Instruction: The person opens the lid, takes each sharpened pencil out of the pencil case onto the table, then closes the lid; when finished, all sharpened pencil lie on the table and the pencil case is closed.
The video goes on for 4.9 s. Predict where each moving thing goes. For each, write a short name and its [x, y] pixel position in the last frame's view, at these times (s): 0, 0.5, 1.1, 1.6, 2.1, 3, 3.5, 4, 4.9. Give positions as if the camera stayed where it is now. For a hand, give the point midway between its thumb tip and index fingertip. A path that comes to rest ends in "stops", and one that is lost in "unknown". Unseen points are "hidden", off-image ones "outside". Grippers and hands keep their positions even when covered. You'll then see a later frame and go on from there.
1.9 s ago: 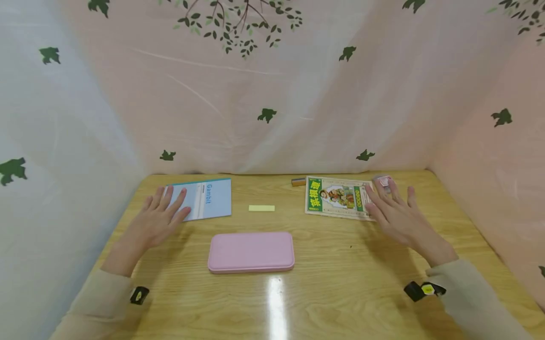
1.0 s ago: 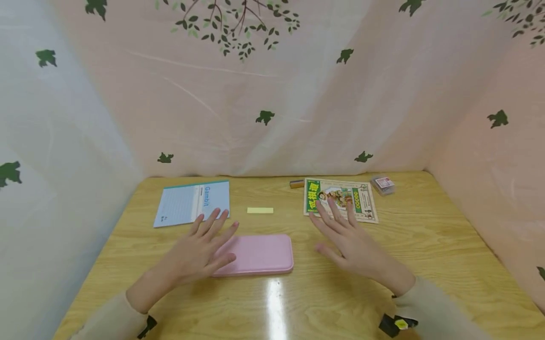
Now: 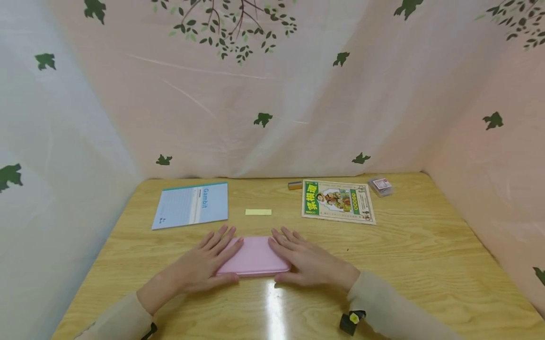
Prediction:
left hand: [241, 257] [241, 258] [230, 257] [224, 257] [225, 258] [225, 259] [224, 256] [224, 256] [217, 247]
right hand: [273, 258] [272, 259] [272, 258] [272, 259] [272, 259] [273, 258] [272, 256] [272, 251] [278, 217]

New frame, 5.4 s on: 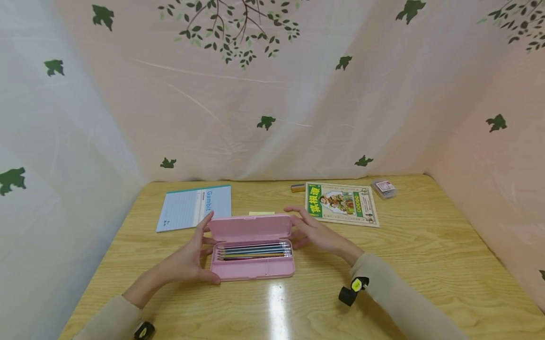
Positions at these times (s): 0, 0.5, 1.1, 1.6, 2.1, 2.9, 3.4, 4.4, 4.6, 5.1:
right hand: [289, 212] [291, 216] [291, 235] [291, 237] [291, 232] [260, 249] [260, 249] [261, 245] [262, 248] [268, 246]

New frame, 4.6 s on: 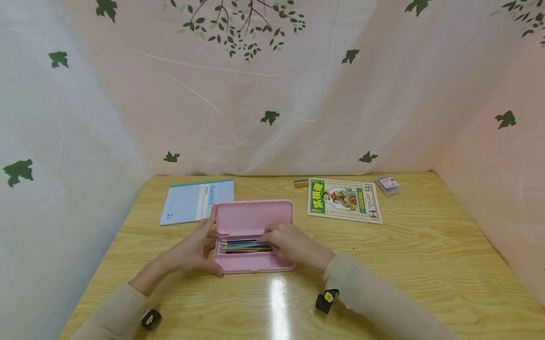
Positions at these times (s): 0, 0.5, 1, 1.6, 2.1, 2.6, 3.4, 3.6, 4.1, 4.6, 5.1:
teal striped pencil: hidden [257, 242] [291, 229] [333, 226] [342, 228] stops
right hand: [265, 243] [270, 241] [302, 230] [341, 227] [348, 229] [348, 229] [346, 226] [341, 220] [306, 226] [274, 241] [267, 245]

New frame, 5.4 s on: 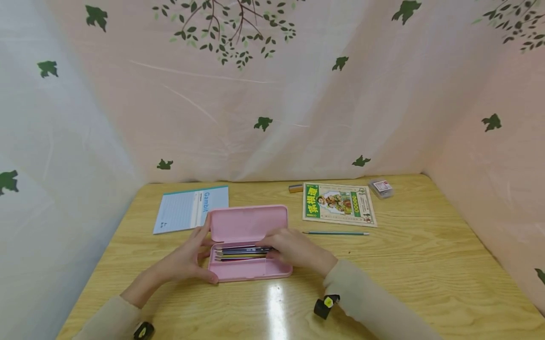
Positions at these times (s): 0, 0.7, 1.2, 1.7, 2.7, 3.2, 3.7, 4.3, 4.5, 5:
red striped pencil: hidden hidden hidden hidden hidden hidden [251, 247] [259, 240] [262, 237] [298, 231]
right hand: [262, 251] [263, 252] [263, 250] [263, 248] [263, 247] [264, 244] [262, 246] [269, 242] [276, 239] [312, 233]

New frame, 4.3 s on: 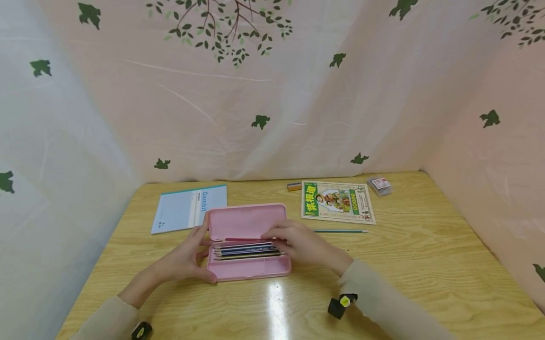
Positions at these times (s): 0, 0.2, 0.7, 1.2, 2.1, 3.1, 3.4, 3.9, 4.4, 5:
red striped pencil: [257, 239] [260, 236] [297, 229] [337, 233] stops
right hand: [267, 241] [274, 238] [311, 232] [341, 235] [349, 237] [349, 235] [349, 235] [348, 234] [326, 228] [269, 239]

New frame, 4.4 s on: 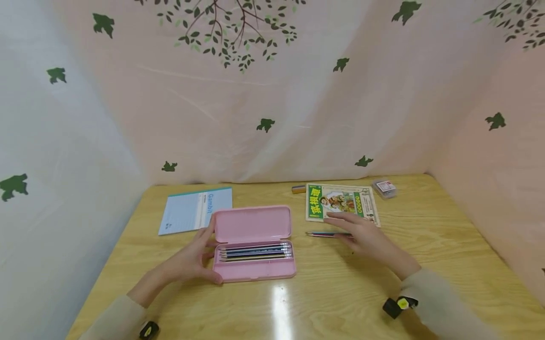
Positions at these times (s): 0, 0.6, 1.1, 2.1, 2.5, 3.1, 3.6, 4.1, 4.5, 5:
right hand: [331, 229] [274, 240] [266, 249] [264, 250] [267, 250] [266, 249] [265, 249] [267, 249] [268, 248] [278, 245]

